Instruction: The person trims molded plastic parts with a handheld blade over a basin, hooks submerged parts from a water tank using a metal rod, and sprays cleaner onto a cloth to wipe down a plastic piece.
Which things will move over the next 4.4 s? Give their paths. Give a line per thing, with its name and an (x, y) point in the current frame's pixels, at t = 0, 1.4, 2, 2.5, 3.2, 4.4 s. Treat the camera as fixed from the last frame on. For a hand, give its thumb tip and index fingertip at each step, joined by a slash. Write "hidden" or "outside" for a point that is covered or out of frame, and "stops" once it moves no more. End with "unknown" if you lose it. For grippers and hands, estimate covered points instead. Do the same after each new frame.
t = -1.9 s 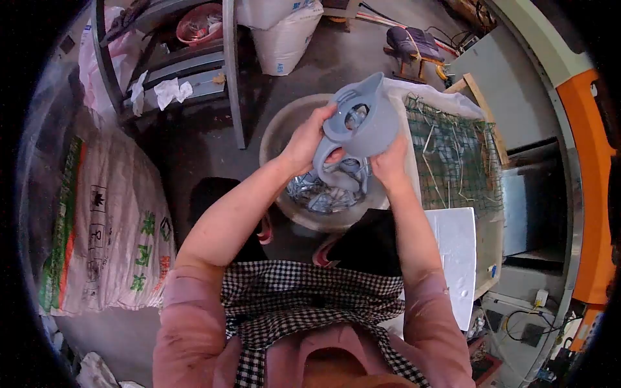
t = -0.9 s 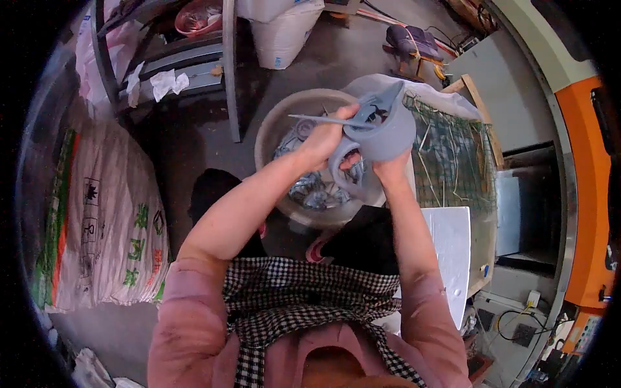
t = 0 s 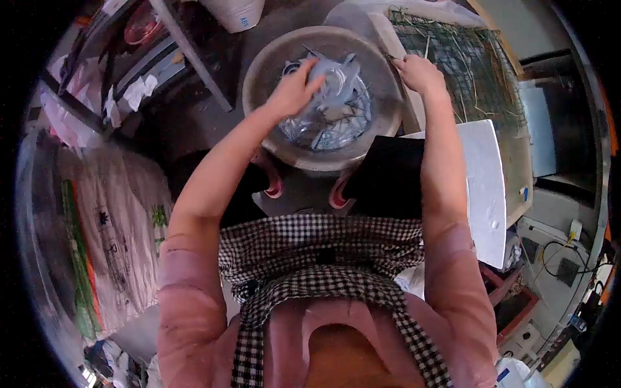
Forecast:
gray plastic jug top with handle: hidden (343, 81) (327, 33) (304, 39) (275, 28) (316, 35)
red-handled trimming knife: (396, 60) (398, 43) (375, 57) (347, 47) (328, 32) hidden
left hand: (322, 75)/(315, 63) (349, 86)/(348, 79) (295, 19)/(303, 6) (301, 23)/(294, 34) (241, 23)/(267, 22) (263, 21)/(303, 27)
right hand: (397, 63)/(404, 66) (399, 45)/(407, 54) (377, 15)/(351, 32) (331, 38)/(330, 50) (329, 29)/(324, 40) (338, 46)/(333, 34)

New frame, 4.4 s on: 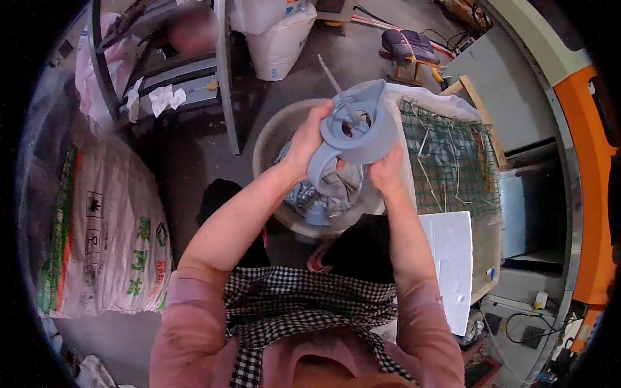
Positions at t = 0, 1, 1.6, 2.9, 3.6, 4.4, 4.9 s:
gray plastic jug top with handle: (357, 128) (369, 135) (369, 134) (323, 112) (320, 113) (315, 117) (299, 187)
red-handled trimming knife: hidden hidden hidden (387, 132) (389, 121) (384, 117) (391, 126)
left hand: (325, 103)/(350, 118) (337, 112)/(356, 127) (344, 110)/(351, 125) (288, 105)/(306, 102) (292, 112)/(308, 103) (284, 113)/(300, 105) (294, 183)/(288, 183)
right hand: (370, 142)/(367, 129) (354, 155)/(356, 137) (358, 151)/(359, 137) (382, 138)/(393, 131) (379, 127)/(395, 120) (377, 123)/(388, 116) (388, 131)/(397, 129)

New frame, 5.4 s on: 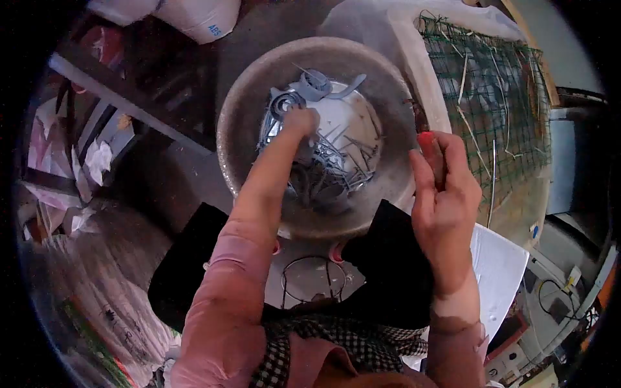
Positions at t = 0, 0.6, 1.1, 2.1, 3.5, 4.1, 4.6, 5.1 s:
gray plastic jug top with handle: (315, 86) (315, 86) (315, 86) (315, 86) (315, 86) (326, 124) (327, 137) (278, 141)
red-handled trimming knife: (424, 139) (427, 205) (443, 335) (405, 235) (501, 192) (494, 158) (437, 165) (471, 189)
left hand: (314, 121)/(310, 117) (256, 167)/(243, 184) (310, 353)/(263, 320) (225, 359)/(328, 343) (279, 142)/(277, 111) (320, 134)/(314, 128) (322, 190)/(307, 169) (304, 221)/(245, 203)
right hand: (423, 155)/(432, 136) (453, 153)/(431, 135) (378, 351)/(416, 330) (413, 179)/(386, 207) (505, 174)/(480, 161) (480, 164)/(479, 157) (414, 191)/(457, 146) (469, 199)/(454, 168)

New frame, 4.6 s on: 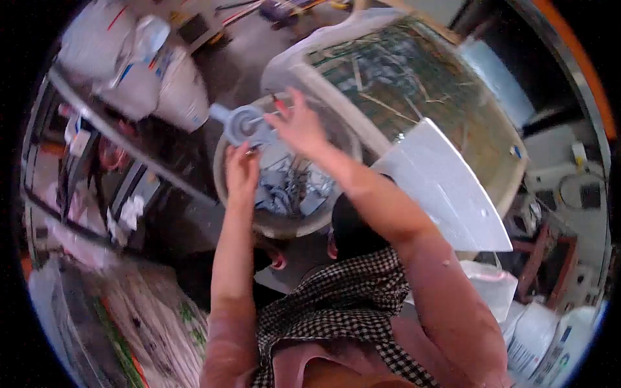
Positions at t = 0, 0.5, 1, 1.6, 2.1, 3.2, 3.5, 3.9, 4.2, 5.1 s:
gray plastic jug top with handle: (245, 126) (219, 132) (211, 134) (215, 141) (249, 128) (203, 158) (218, 165) (223, 157) (231, 151) hidden
red-handled trimming knife: (279, 105) (292, 98) (288, 96) (275, 137) (288, 115) hidden hidden hidden hidden (271, 144)
left hand: (247, 144)/(240, 140) (230, 142)/(213, 150) (237, 146)/(207, 153) (249, 158)/(213, 162) (238, 182)/(214, 168) (176, 169)/(212, 168) (191, 170)/(228, 172) (197, 164)/(229, 165) (204, 156)/(236, 159) unknown
right hand: (270, 117)/(291, 95) (279, 99)/(285, 100) (266, 96)/(261, 103) (245, 123)/(248, 129) (266, 114)/(267, 110) (243, 151)/(242, 142) (239, 161)/(229, 152) (249, 161)/(243, 153) (263, 159)/(251, 149) (254, 151)/(265, 151)

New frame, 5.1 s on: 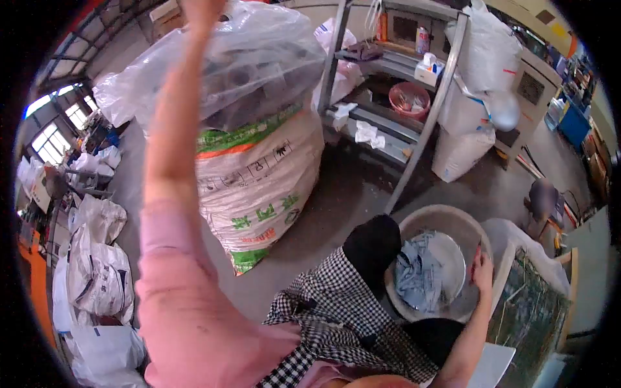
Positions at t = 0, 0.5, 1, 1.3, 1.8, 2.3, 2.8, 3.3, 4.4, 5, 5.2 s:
red-handled trimming knife: (476, 260) (439, 196) (390, 146) stops
white tissue: (377, 142) (377, 142) (377, 142) (377, 142) (377, 142) (377, 142) (377, 142) (377, 142) (379, 142) (424, 177) (435, 214)
crumpled white tissue: (365, 133) (365, 133) (365, 133) (365, 133) (365, 133) (365, 133) (365, 133) (350, 123) (356, 131) stops
left hand: outside (422, 188)/(418, 187) (393, 149)/(388, 151) (393, 147)/(386, 144) (367, 148)/(366, 138) (376, 146)/(375, 138) (355, 136)/(353, 137) (340, 113)/(347, 112) (374, 140)/(373, 136) (413, 160)/(427, 162) (425, 194)/(439, 197)
right hand: (476, 253)/(474, 258) (447, 190)/(442, 187) (423, 249)/(430, 235) (429, 246)/(438, 232) (424, 255)/(429, 243) (426, 256)/(432, 243) (428, 261)/(434, 248) (428, 261)/(432, 249) (430, 259)/(435, 249) (445, 208)/(449, 194) (449, 235)/(446, 220)

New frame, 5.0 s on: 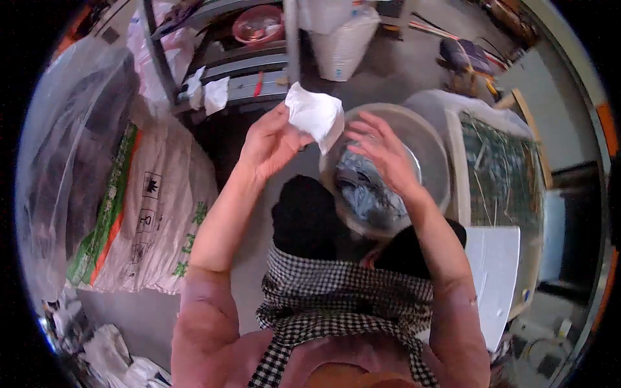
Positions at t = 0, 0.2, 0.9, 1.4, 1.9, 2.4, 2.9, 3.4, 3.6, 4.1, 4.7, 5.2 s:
white tissue: (315, 114) (363, 164) (420, 223) (415, 221) (412, 225) (453, 249) (465, 245) (440, 197) (445, 205) (468, 205) (481, 224) (464, 211)
orange spray can: hidden hidden hidden hidden hidden hidden (418, 281) (431, 279) (455, 254) (494, 257) (487, 282) (462, 259)
left hand: (285, 105)/(307, 94) (329, 145)/(351, 134) (389, 186)/(401, 182) (393, 193)/(394, 183) (408, 213)/(410, 202) (458, 243)/(465, 222) (465, 237)/(464, 231) (437, 193)/(434, 181) (441, 203)/(439, 192) (462, 201)/(463, 187) (477, 222)/(477, 211) (460, 214)/(464, 209)
right hand: (366, 140)/(362, 115) (392, 179)/(378, 159) (433, 233)/(432, 211) (431, 231)/(430, 214) (448, 209)/(458, 200) (458, 242)/(455, 233) (418, 282)/(425, 275) (436, 279)/(441, 265) (460, 263)/(468, 242) (523, 263)/(538, 239) (514, 274)/(524, 249) (463, 234)/(474, 220)

